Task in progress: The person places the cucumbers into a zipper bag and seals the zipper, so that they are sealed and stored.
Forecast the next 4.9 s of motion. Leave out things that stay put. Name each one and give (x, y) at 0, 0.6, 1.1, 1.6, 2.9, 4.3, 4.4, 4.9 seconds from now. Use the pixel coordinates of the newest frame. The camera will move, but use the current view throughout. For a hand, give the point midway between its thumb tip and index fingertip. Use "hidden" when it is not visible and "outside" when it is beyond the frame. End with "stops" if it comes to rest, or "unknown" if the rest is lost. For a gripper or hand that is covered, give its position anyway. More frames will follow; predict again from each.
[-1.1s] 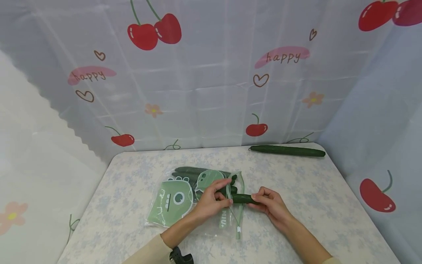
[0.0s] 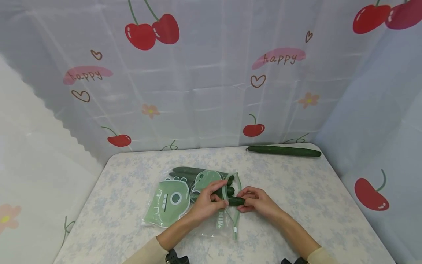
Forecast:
long green cucumber: (224, 199) (217, 198) (215, 198) hidden hidden hidden hidden hidden
long green cucumber: (284, 150) (284, 150) (284, 150) (284, 150) (286, 151) (297, 202) (294, 206) (275, 214)
right hand: (242, 198) (239, 199) (237, 200) (262, 180) (314, 153) (342, 214) (340, 217) (316, 219)

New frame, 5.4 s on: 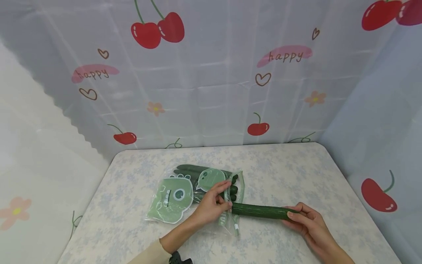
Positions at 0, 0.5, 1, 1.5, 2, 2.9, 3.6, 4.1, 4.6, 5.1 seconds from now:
long green cucumber: (254, 210) (236, 208) (223, 205) (222, 205) (222, 205) (215, 202) (207, 204) (201, 206) stops
left hand: (233, 192) (233, 192) (233, 192) (234, 193) (233, 194) (232, 193) (233, 194) (242, 202) (234, 218) (228, 240)
right hand: (292, 212) (268, 208) (246, 204) (241, 205) (244, 207) (241, 206) (240, 207) (260, 210) (246, 234) (235, 241)

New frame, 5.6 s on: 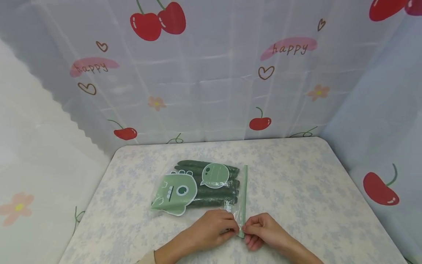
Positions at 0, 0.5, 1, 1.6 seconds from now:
left hand: (238, 234) (245, 230) stops
right hand: (244, 231) (250, 215) (250, 198) (248, 177)

